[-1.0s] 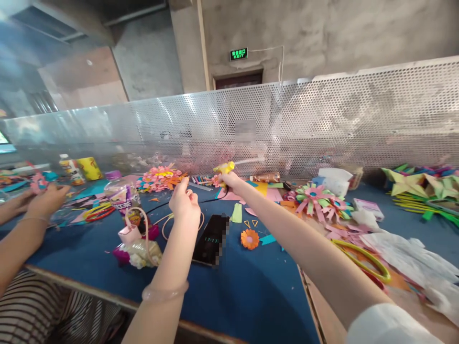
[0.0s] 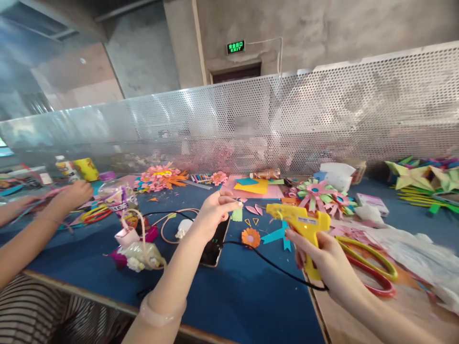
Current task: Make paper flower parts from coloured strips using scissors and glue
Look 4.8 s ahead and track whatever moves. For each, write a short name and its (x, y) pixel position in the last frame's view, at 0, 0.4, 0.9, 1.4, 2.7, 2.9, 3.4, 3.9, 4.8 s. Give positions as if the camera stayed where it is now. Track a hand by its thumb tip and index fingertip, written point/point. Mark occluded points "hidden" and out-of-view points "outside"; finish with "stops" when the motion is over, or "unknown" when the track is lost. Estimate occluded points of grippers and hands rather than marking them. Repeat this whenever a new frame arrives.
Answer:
yellow hot glue gun: (305, 225) (317, 222) (308, 221) (308, 223) (311, 224) (317, 227) (310, 237) stops
thin looped yellow paper strip: (242, 202) (278, 239) (285, 249) (284, 252) (281, 243) (258, 217) stops
left hand: (240, 204)/(233, 196) (276, 238)/(266, 220) (284, 250)/(275, 225) (286, 252)/(277, 226) (281, 244)/(271, 221) (259, 218)/(250, 203) (251, 212)/(242, 196) (253, 213)/(244, 198) (253, 213)/(246, 198)
right hand: (286, 230)/(302, 256) (296, 228)/(297, 246) (285, 236)/(290, 243) (284, 238)/(289, 246) (291, 233)/(293, 250) (293, 232)/(297, 248) (291, 245)/(300, 263) (290, 246)/(302, 265) (291, 249)/(304, 266)

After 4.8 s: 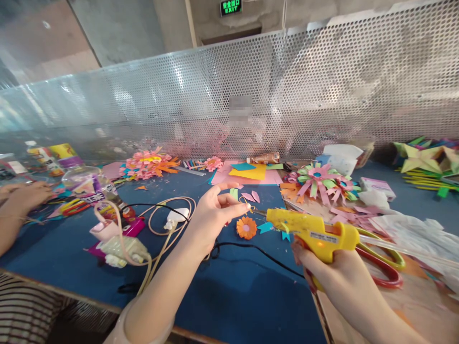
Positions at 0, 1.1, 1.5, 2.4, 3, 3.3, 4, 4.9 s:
yellow hot glue gun: (317, 233) (317, 234) (320, 232) (315, 229) (265, 132) (236, 146) (159, 182) (159, 182)
thin looped yellow paper strip: (252, 208) (251, 207) (251, 208) (248, 206) (214, 169) (223, 162) (278, 200) (339, 262)
left hand: (248, 205)/(241, 187) (248, 203)/(238, 186) (248, 205)/(239, 186) (248, 202)/(237, 184) (215, 173)/(204, 157) (219, 166)/(207, 146) (284, 203)/(273, 184) (347, 261)/(326, 227)
right hand: (293, 246)/(307, 265) (296, 247)/(306, 263) (295, 242)/(306, 259) (293, 237)/(313, 269) (257, 142)/(247, 146) unknown

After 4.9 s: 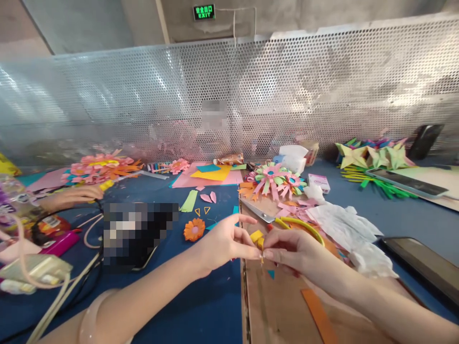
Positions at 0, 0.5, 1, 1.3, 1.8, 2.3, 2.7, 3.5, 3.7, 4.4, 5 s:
right hand: (263, 251)/(264, 255) (263, 246)/(268, 257) (264, 251)/(269, 265) (268, 251)/(270, 264) (268, 250)/(268, 262) (266, 250)/(268, 262) (266, 250)/(268, 263) (266, 250)/(267, 262) (266, 252)/(268, 264) (264, 250)/(265, 261) (273, 246)/(267, 245)

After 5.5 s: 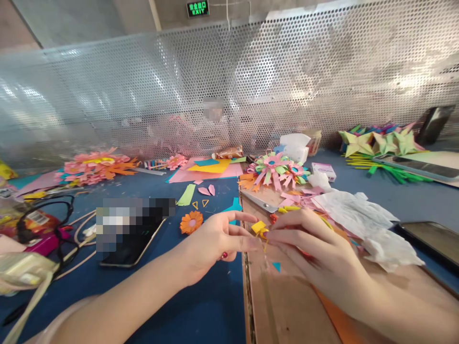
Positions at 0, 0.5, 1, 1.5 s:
thin looped yellow paper strip: (265, 243) (262, 229) (265, 235) (264, 237)
left hand: (264, 244)/(257, 223) (257, 225)/(252, 224) (262, 235)/(259, 240) (264, 237)/(261, 240)
right hand: (281, 238)/(266, 240) (275, 229)/(270, 232) (270, 234)/(267, 239) (270, 237)/(259, 236)

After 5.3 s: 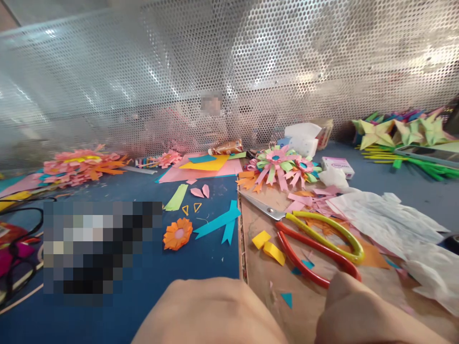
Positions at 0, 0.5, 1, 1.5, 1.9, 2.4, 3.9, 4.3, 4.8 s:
thin looped yellow paper strip: hidden hidden hidden (284, 304) (288, 315) (296, 337) (282, 325) (282, 302) (282, 295)

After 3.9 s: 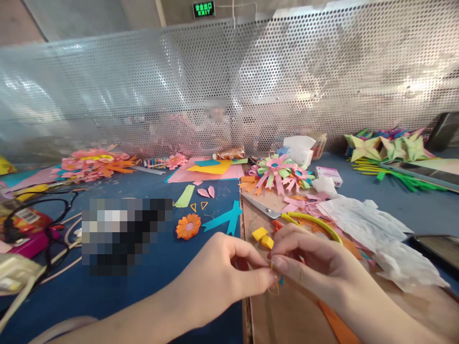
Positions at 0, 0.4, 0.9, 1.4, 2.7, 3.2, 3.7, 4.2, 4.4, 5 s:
thin looped yellow paper strip: (274, 282) (275, 270) (275, 257) (273, 256) (268, 258) (261, 252) hidden hidden hidden (269, 252)
left hand: (281, 276)/(278, 288) (282, 278)/(274, 277) (277, 251)/(300, 291) (281, 268)/(289, 281) (277, 266)/(281, 287) (266, 267)/(276, 284) (266, 268)/(272, 288) (263, 269)/(269, 286) (262, 268)/(271, 287) (276, 268)/(283, 282)
right hand: (272, 257)/(273, 269) (274, 256)/(277, 275) (316, 301)/(281, 270) (298, 260)/(283, 252) (272, 255)/(268, 257) (272, 254)/(259, 250) (268, 256)/(255, 257) (269, 253)/(251, 256) (269, 254)/(254, 265) (276, 245)/(269, 248)

